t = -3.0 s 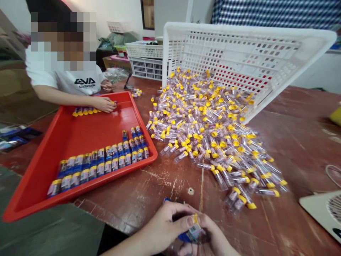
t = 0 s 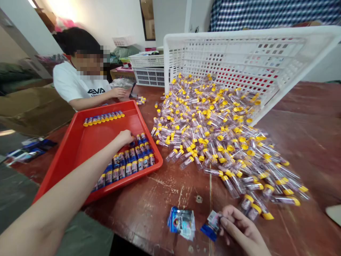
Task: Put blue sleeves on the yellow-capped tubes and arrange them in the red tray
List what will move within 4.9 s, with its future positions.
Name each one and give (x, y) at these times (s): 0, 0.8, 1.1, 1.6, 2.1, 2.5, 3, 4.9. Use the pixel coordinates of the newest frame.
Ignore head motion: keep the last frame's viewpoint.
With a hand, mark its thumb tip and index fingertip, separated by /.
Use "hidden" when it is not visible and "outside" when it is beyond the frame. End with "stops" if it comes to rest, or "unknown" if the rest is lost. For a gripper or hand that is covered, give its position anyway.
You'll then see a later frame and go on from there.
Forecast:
clear tube with yellow cap: (246, 204) (246, 204) (246, 204) (238, 203) (236, 222) (215, 223) (211, 239) (125, 146)
blue printed sleeve: (212, 225) (213, 228) (209, 239) (200, 231) (201, 240) (197, 227) (203, 236) (126, 148)
left hand: (139, 139)/(133, 140) (134, 136)/(132, 138) (211, 240)/(211, 245) (204, 231)/(195, 232) (206, 240)/(197, 233) (210, 236)/(208, 221) (214, 243)/(207, 225) (128, 136)/(125, 136)
right hand: (221, 216)/(221, 222) (224, 217)/(224, 223) (220, 229)/(222, 237) (232, 200)/(234, 202) (237, 228)/(231, 209) (222, 228)/(219, 211) (216, 239)/(203, 227) (255, 224)/(249, 219)

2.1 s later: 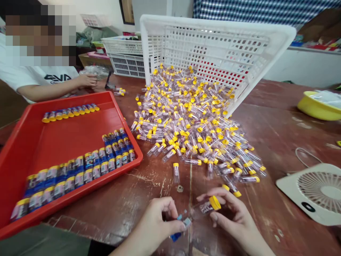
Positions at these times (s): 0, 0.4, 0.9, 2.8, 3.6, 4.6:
clear tube with yellow cap: (209, 206) (192, 209) (188, 225) (98, 143) stops
blue printed sleeve: (180, 228) (176, 216) (181, 223) (98, 145) stops
clear tube with yellow cap: (224, 191) (224, 191) (224, 191) (224, 191) (199, 198) (182, 218)
blue printed sleeve: hidden hidden hidden (163, 214) (165, 213) (164, 227)
left hand: (183, 228)/(176, 222) (187, 223)/(186, 209) (190, 228)/(185, 213) (100, 132)/(97, 132) (162, 224)/(164, 229) (169, 215)/(173, 217)
right hand: (210, 211)/(206, 195) (198, 214)/(195, 198) (192, 225)/(181, 216) (226, 204)/(222, 200) (207, 199)/(205, 189) (194, 214)/(188, 203)

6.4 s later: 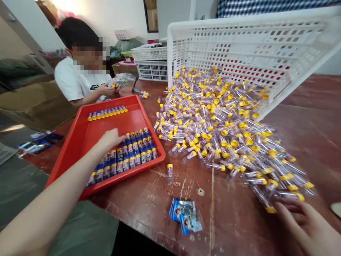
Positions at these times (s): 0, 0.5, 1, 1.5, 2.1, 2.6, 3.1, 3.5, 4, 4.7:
clear tube with yellow cap: (263, 200) (257, 200) (223, 212) (211, 224) (205, 232) (138, 151) (125, 145) (119, 142) stops
blue printed sleeve: (191, 223) (192, 222) (191, 217) (193, 225) (197, 231) (134, 153) (125, 147) (119, 144) stops
clear tube with yellow cap: (289, 196) (289, 196) (289, 196) (289, 196) (289, 196) (289, 196) (286, 196) (261, 208) (216, 215) (216, 215)
blue printed sleeve: hidden hidden hidden hidden hidden (183, 212) (183, 212) (182, 209) (185, 211) (189, 215)
left hand: (127, 135)/(123, 136) (187, 228)/(192, 224) (191, 224)/(186, 224) (201, 232)/(203, 222) (208, 235)/(203, 222) (143, 153)/(140, 151) (129, 135)/(127, 138) (181, 232)/(184, 226) (180, 221)/(180, 226) (192, 220)/(191, 221)
right hand: (274, 205)/(278, 203) (256, 204)/(261, 198) (232, 221)/(225, 207) (222, 233)/(214, 217) (209, 235)/(196, 225) (262, 213)/(249, 198) (283, 201)/(280, 194) (263, 219)/(261, 206) (224, 221)/(219, 211) (230, 225)/(226, 214)

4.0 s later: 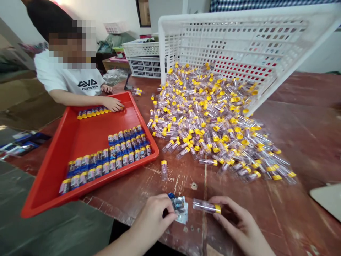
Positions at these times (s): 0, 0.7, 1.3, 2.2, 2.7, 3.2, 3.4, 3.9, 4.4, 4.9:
clear tube with yellow cap: (207, 207) (205, 207) (183, 220) (196, 211) (193, 219) (186, 217) (167, 207) (102, 144) stops
blue printed sleeve: (177, 206) (181, 209) (188, 198) (184, 211) (187, 217) (181, 216) (162, 206) (102, 146) stops
clear tube with yellow cap: (164, 170) (164, 170) (164, 170) (164, 170) (164, 170) (164, 170) (164, 170) (165, 169) (212, 181) (221, 198)
blue printed sleeve: hidden hidden hidden hidden hidden hidden hidden (185, 217) (187, 216) (179, 211)
left hand: (173, 215)/(173, 220) (184, 213)/(183, 215) (188, 197)/(189, 207) (193, 221)/(196, 210) (198, 225)/(198, 215) (194, 228)/(198, 217) (172, 209)/(174, 199) (104, 138)/(99, 142) (184, 228)/(187, 222) (174, 213)/(176, 219)
right hand: (215, 212)/(210, 203) (219, 215)/(215, 205) (190, 226)/(185, 216) (211, 216)/(204, 204) (195, 221)/(185, 212) (189, 222)/(179, 211) (186, 203)/(176, 198) (165, 171)/(163, 165) (210, 178)/(209, 169) (227, 197)/(222, 185)

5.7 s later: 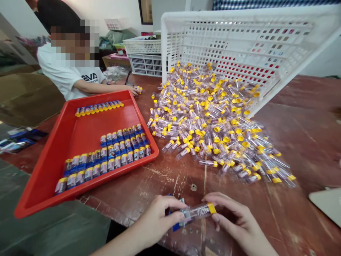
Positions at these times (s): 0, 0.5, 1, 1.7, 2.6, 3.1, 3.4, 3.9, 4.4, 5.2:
clear tube with yellow cap: (200, 212) (191, 223) (183, 221) hidden (97, 143) stops
blue printed sleeve: (181, 218) (184, 223) (178, 221) hidden (98, 146) stops
clear tube with yellow cap: (208, 163) (208, 163) (208, 163) (209, 170) (213, 204) (199, 219) (189, 220) (187, 226) (179, 222) (90, 146)
blue printed sleeve: hidden hidden hidden (177, 212) (176, 211) (176, 221) (177, 222) (181, 226) (173, 222) (90, 149)
clear tube with yellow cap: hidden hidden hidden hidden (225, 170) (225, 170) (225, 170) (225, 170) (225, 170) (188, 177)
left hand: (184, 216)/(188, 212) (193, 234)/(192, 217) (188, 228)/(191, 214) unknown
right hand: (213, 215)/(205, 202) (195, 224)/(189, 212) (195, 217)/(183, 207) (213, 174)/(212, 168) (222, 208)/(218, 198) (213, 224)/(205, 213) (201, 225)/(195, 213) (189, 228)/(179, 221) (188, 217)/(176, 211) (195, 181)/(190, 174)

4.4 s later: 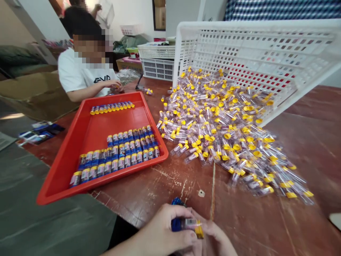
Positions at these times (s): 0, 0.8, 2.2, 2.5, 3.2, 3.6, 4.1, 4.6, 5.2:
clear tube with yellow cap: (190, 225) (104, 143) stops
blue printed sleeve: (183, 225) (104, 145) stops
clear tube with yellow cap: (235, 177) (198, 181) (206, 220) (197, 220) (193, 228) (158, 192) (97, 146) (101, 144) (101, 144)
blue printed sleeve: hidden (181, 216) (182, 221) (182, 220) (187, 227) (153, 192) (97, 148) (100, 146) (100, 146)
clear tube with yellow cap: hidden hidden (211, 160) (211, 160) (211, 160) (211, 160) (209, 155) (220, 177) (215, 209)
left hand: (194, 233)/(198, 221) (110, 136)/(106, 137) (182, 220)/(183, 216) (190, 232)/(193, 220) (198, 241)/(205, 231) (158, 192)/(162, 185) (100, 137)/(96, 139) (183, 228)/(186, 222) (182, 220)/(178, 224)
right hand: (198, 222)/(185, 215) (204, 186)/(199, 178) (218, 227)/(211, 216) (210, 224)/(205, 214) (195, 228)/(186, 220) (202, 198)/(199, 187) (208, 155)/(208, 147) (218, 175)/(218, 165) (225, 211)/(222, 202)

